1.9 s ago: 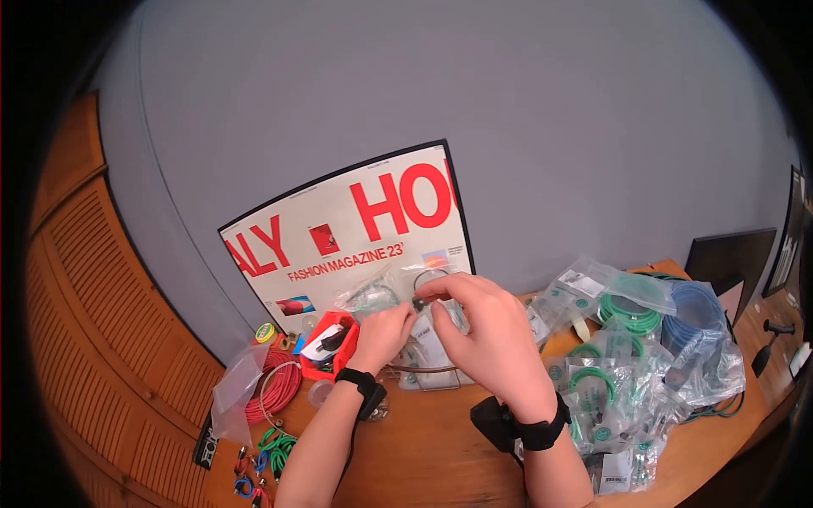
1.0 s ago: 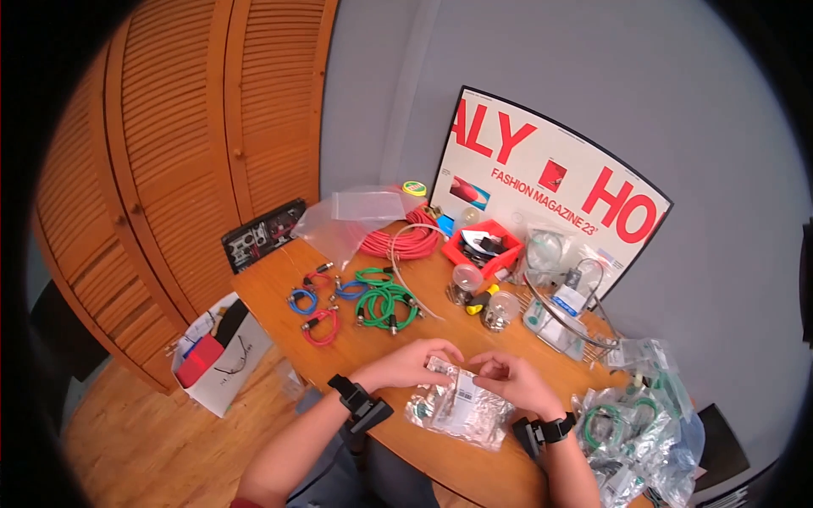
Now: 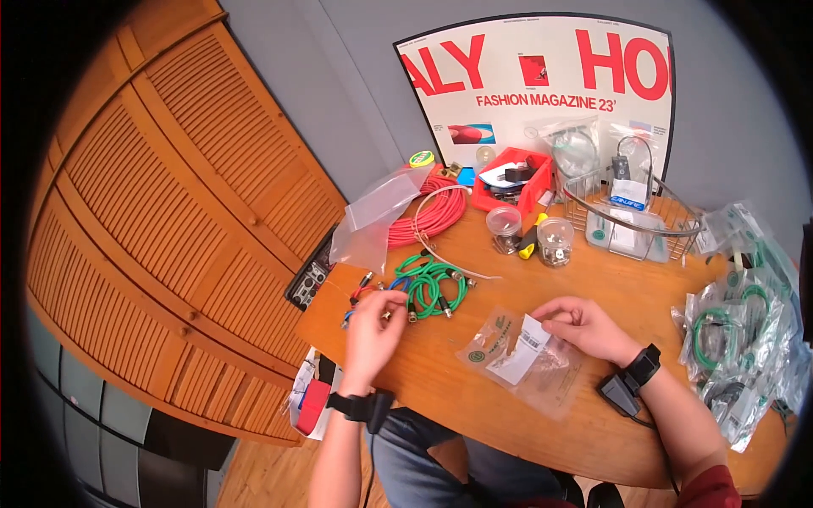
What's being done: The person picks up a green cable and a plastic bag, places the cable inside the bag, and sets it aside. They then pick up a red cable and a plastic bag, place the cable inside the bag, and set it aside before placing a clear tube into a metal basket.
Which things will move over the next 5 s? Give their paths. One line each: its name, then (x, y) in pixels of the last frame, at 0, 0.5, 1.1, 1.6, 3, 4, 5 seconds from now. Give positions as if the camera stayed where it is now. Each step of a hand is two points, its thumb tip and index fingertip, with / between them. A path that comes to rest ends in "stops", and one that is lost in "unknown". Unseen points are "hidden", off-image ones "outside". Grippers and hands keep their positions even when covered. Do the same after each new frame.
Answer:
clear plastic bag with white label: (523, 359) (524, 366) (537, 374) (537, 375) (534, 370) (546, 363) (525, 368)
short coiled red cable: (379, 338) (379, 338) (493, 367) (486, 372) (504, 338) (522, 337) (531, 362)
left hand: (401, 311)/(402, 301) (397, 356)/(379, 310) (494, 390)/(516, 344) (488, 399)/(507, 340) (493, 358)/(490, 314) (535, 367)/(534, 342) (520, 361)/(514, 357)

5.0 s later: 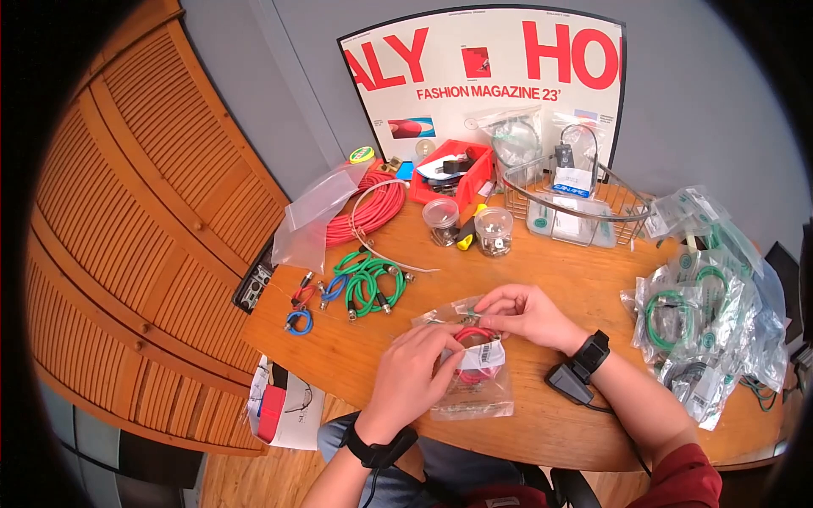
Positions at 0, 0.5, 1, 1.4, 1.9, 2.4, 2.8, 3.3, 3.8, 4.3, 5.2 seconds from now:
clear plastic bag with white label: (470, 361) (486, 364) (480, 360) (452, 372) (670, 302) (663, 319) stops
short coiled red cable: (475, 354) (491, 365) (486, 373) (452, 382) (667, 302) (659, 323) stops
clear plastic bag with white label: (569, 222) (569, 222) (569, 222) (569, 222) (569, 222) (569, 222) (569, 222) (565, 206) (585, 152) (524, 331) (539, 330)
short coiled green cable: (366, 291) (366, 291) (366, 291) (366, 291) (366, 291) (366, 291) (366, 291) (366, 291) (366, 291) (371, 293) (552, 266)
left hand: (460, 354)/(453, 350) (471, 371)/(469, 364) (462, 377)/(461, 367) (423, 369)/(418, 354) (408, 357)/(404, 351) (398, 353)/(396, 352) (383, 345)/(381, 334) (376, 342)/(377, 332) (350, 325)/(343, 309) (363, 324)/(359, 316) (536, 286)/(533, 246)
right hand: (486, 322)/(477, 310) (489, 312)/(483, 304) (481, 314)/(471, 300) (462, 368)/(433, 330) (700, 290)/(701, 270) (679, 231)/(674, 214) (561, 195)/(553, 184) (571, 192)/(581, 182) (606, 149)/(609, 165) (541, 301)/(536, 304) (575, 260)/(559, 269)

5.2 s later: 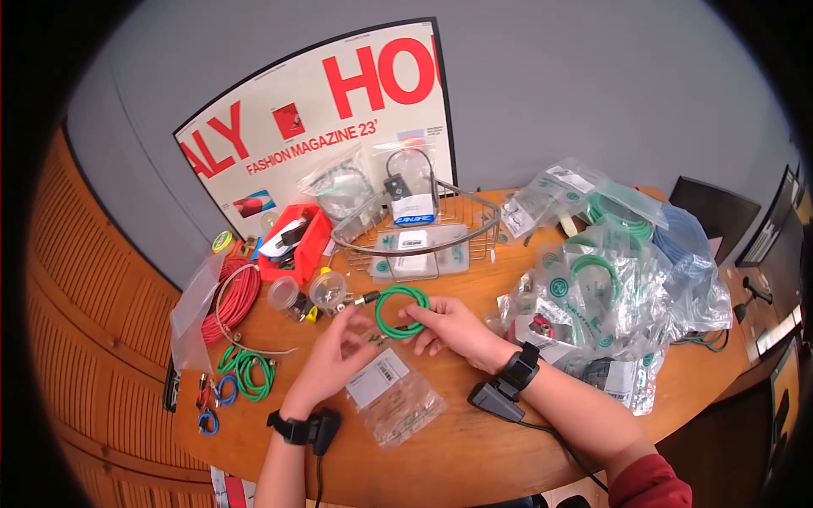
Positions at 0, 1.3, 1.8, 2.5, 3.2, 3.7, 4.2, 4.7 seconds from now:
clear plastic bag with white label: (389, 391) (332, 322) (329, 328) (345, 339) (339, 339) (347, 347) (348, 340) (346, 338)
short coiled green cable: (401, 312) (426, 296) (409, 315) (416, 312) (420, 310) (408, 325) (414, 310) (410, 322)
left hand: (372, 349)/(363, 307) (324, 335)/(326, 327) (320, 331)/(320, 318) (328, 335)/(328, 318) stops
right hand: (409, 308)/(400, 319) (426, 293)/(409, 300) (407, 306)/(397, 318) (418, 299)/(406, 312) (425, 296)/(412, 310) (408, 309)/(398, 322) (415, 302)/(400, 310) (404, 317)/(393, 325)

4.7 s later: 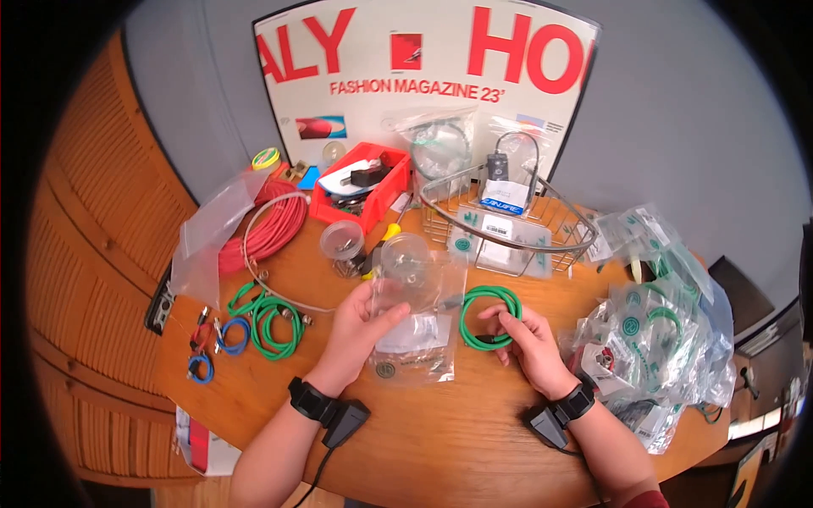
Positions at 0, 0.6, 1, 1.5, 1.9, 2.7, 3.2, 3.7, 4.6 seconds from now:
clear plastic bag with white label: (417, 317) (417, 337) (422, 345) (432, 346) (429, 336) (432, 316) (438, 316) (434, 348) (433, 353)
short coiled green cable: (490, 317) (477, 334) (475, 334) (470, 350) (454, 336) (443, 315) (463, 310) (446, 334) (453, 335)
left hand: (403, 309)/(401, 287) (407, 313)/(408, 288) (419, 323)/(421, 294) (433, 342)/(438, 307) (425, 332)/(429, 301) (433, 339)/(421, 285) (401, 313)/(429, 290) (379, 307)/(430, 299) (395, 327)/(430, 311)
right hand: (501, 315)/(482, 319) (489, 330)/(472, 330) (489, 328)/(477, 339) (482, 338)/(466, 343) (478, 337)/(468, 321) (476, 349)/(469, 309) (479, 340)/(474, 311) (482, 349)/(471, 332) (482, 355)/(474, 342)

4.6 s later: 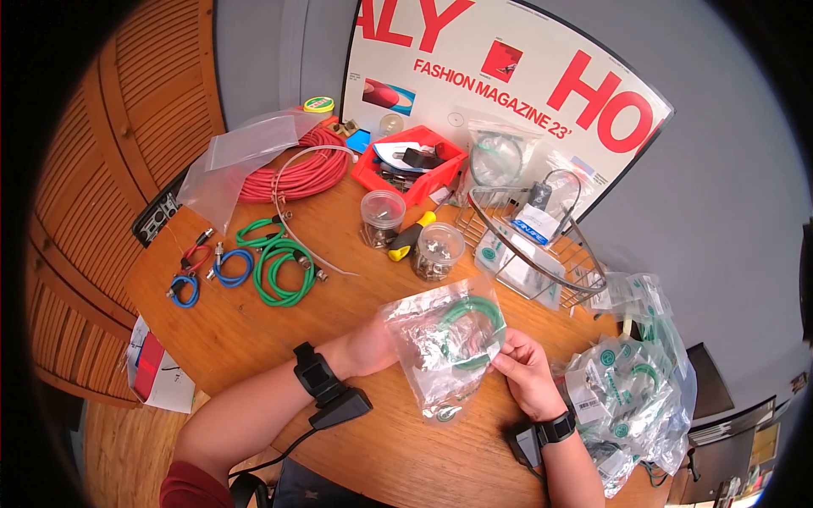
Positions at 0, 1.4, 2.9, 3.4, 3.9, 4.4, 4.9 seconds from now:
clear plastic bag with white label: (447, 344) (450, 359) (444, 355) (425, 361) (450, 346) (452, 342) (456, 347)
short coiled green cable: (471, 333) (470, 347) (453, 339) (428, 348) (451, 335) (439, 334) (439, 346)
left hand: (420, 309)/(454, 304) (438, 333)/(457, 347) (443, 321)/(467, 309) (439, 303)/(458, 311) (432, 285)/(462, 298) (429, 286)/(454, 294) (439, 307)/(446, 302)
right hand: (492, 359)/(487, 345) (488, 368)/(487, 350) (483, 355)/(480, 321) (488, 351)/(471, 346) (481, 351)/(478, 328) (494, 342)/(486, 329) (499, 343)/(499, 313)

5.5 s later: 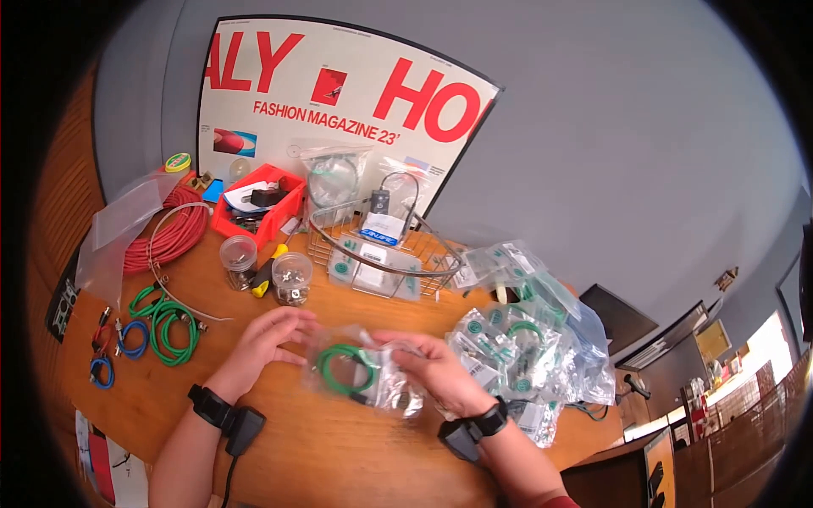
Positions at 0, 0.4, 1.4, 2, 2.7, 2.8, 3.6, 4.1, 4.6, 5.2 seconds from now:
clear plastic bag with white label: (365, 372) (628, 265) hidden hidden hidden hidden hidden hidden hidden hidden
short coiled green cable: (347, 370) (627, 256) hidden hidden hidden hidden hidden hidden hidden hidden
clear plastic bag with white label: (373, 271) (373, 271) (373, 271) (382, 268) (401, 207) (400, 214) (324, 342) (326, 345) (297, 341) (311, 336)
left hand: (294, 318)/(312, 317) (295, 322)/(314, 323) (301, 323)/(319, 327) (300, 319)/(321, 329) (301, 326)/(319, 327) (301, 326)/(317, 321) (313, 335)/(320, 337) (302, 332)/(306, 316) (293, 332)/(293, 308) (279, 330)/(281, 303)
right hand: (392, 353)/(375, 337) (629, 317)/(628, 286) (456, 269)/(450, 245) (408, 262)/(411, 250) (443, 217)/(443, 217) (440, 234)/(430, 243) (347, 336)/(337, 338) (351, 330)/(341, 345) (332, 339)/(344, 318) (342, 347)/(332, 323)

